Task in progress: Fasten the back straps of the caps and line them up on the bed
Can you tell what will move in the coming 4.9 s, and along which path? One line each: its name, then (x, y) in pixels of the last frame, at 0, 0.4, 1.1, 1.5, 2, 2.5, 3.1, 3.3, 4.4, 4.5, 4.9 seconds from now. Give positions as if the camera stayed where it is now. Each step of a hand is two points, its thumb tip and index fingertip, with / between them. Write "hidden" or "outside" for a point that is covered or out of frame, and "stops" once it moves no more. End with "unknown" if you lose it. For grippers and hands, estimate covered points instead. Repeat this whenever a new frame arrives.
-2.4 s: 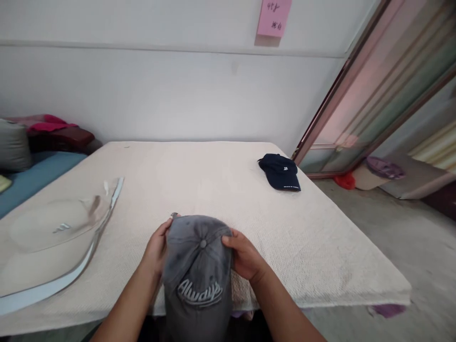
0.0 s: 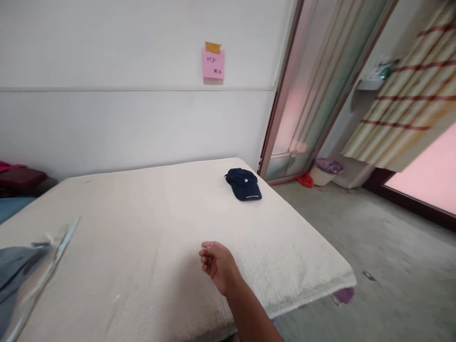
navy baseball cap: (244, 183) (244, 183) (245, 182) (233, 200) (180, 266) (147, 298) (140, 320) (158, 325) (166, 324) (163, 324) (157, 323)
right hand: (207, 248)/(206, 245) (232, 243)/(233, 238) (252, 248)/(251, 241) (244, 237)/(240, 237) (207, 251)/(201, 237) (189, 274)/(177, 263) (181, 283)/(171, 277) (182, 262)/(181, 262) (180, 258)/(174, 262) (178, 256)/(174, 266) (180, 263)/(185, 265)

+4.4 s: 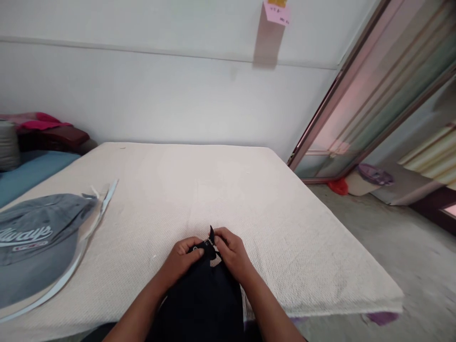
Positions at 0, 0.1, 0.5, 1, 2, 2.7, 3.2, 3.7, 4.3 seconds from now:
navy baseball cap: (203, 294) (202, 294) (197, 292) (189, 276) outside (5, 248) outside outside outside
left hand: (205, 251)/(210, 248) (203, 249)/(209, 245) (190, 246)/(194, 239) (175, 224)/(178, 223) outside outside outside (26, 317)/(69, 323) unknown
right hand: (216, 237)/(210, 239) (216, 235)/(211, 243) (215, 241)/(220, 245) (209, 248)/(202, 245) (204, 228)/(201, 226) (197, 232)/(194, 232) (199, 238)/(201, 238) (222, 227)/(211, 243) unknown

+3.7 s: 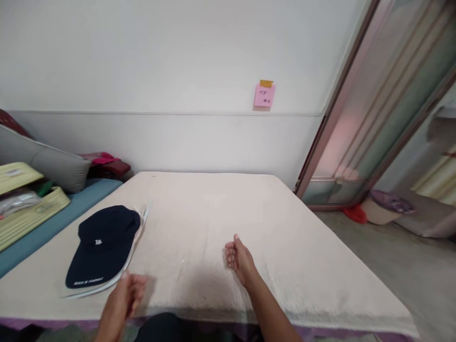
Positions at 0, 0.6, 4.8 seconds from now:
navy baseball cap: (103, 244) (103, 244) (104, 233)
left hand: (130, 270)/(142, 285) (162, 219)/(194, 257) (87, 218)/(82, 216)
right hand: (235, 233)/(228, 246) (328, 220)/(284, 247) (231, 267)/(233, 274)

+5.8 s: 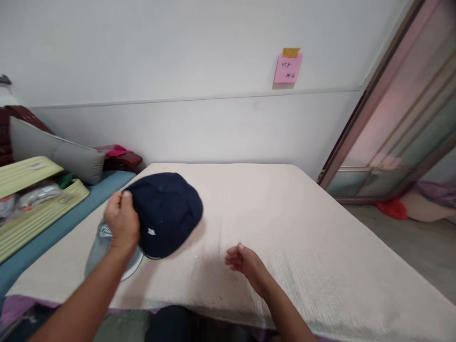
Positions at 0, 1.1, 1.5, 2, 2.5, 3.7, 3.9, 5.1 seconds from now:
navy baseball cap: (164, 213) (258, 287) (258, 282) (232, 283) (239, 284) (242, 289) stops
left hand: (128, 192)/(134, 197) (229, 234)/(243, 258) (230, 244)/(236, 245) (226, 249)/(225, 253) (234, 244)/(234, 244) (240, 248)/(242, 252) stops
right hand: (240, 242)/(230, 252) (269, 238)/(262, 232) (277, 229)/(269, 228) (268, 228)/(265, 227) (255, 234)/(252, 241) (249, 244)/(250, 253) stops

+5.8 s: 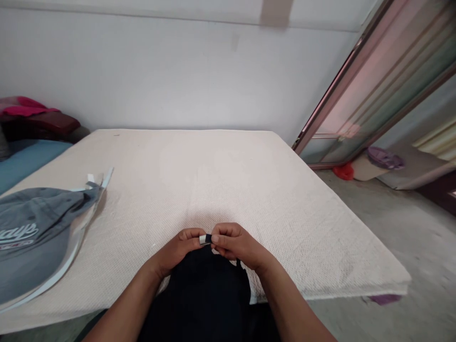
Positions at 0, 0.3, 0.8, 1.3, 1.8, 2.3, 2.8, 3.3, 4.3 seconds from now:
navy baseball cap: (204, 294) (202, 294) (202, 295) (204, 299) (205, 298) (205, 299) (204, 295) (205, 301) (198, 309)
left hand: (207, 240)/(209, 242) (204, 239)/(207, 241) (205, 239)/(207, 243) (207, 244)/(207, 252) (209, 242)/(208, 251) (210, 243)/(216, 247) (207, 240)/(209, 244) (211, 252)/(213, 250) (191, 244)/(185, 255)
right hand: (211, 237)/(217, 246) (214, 232)/(218, 244) (213, 238)/(216, 248) (215, 244)/(217, 253) (213, 245)/(216, 250) (212, 237)/(205, 235) (220, 244)/(223, 249) (215, 246)/(211, 241) (212, 256)/(210, 262)

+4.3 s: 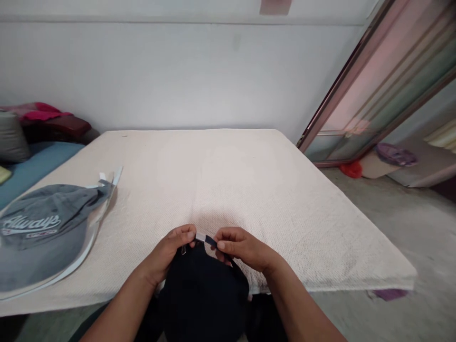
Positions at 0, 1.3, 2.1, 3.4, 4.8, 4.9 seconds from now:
navy baseball cap: (204, 290) (205, 294) (205, 295) (214, 279) (204, 212) (212, 203)
left hand: (196, 234)/(192, 244) (204, 249)/(198, 252) (203, 245)/(202, 249) (191, 224)/(200, 233) (177, 200)/(180, 188) (180, 198)/(188, 191)
right hand: (216, 244)/(215, 250) (206, 253)/(204, 245) (206, 255)/(202, 248) (233, 210)/(228, 213) (241, 221)/(236, 217) (249, 213)/(247, 214)

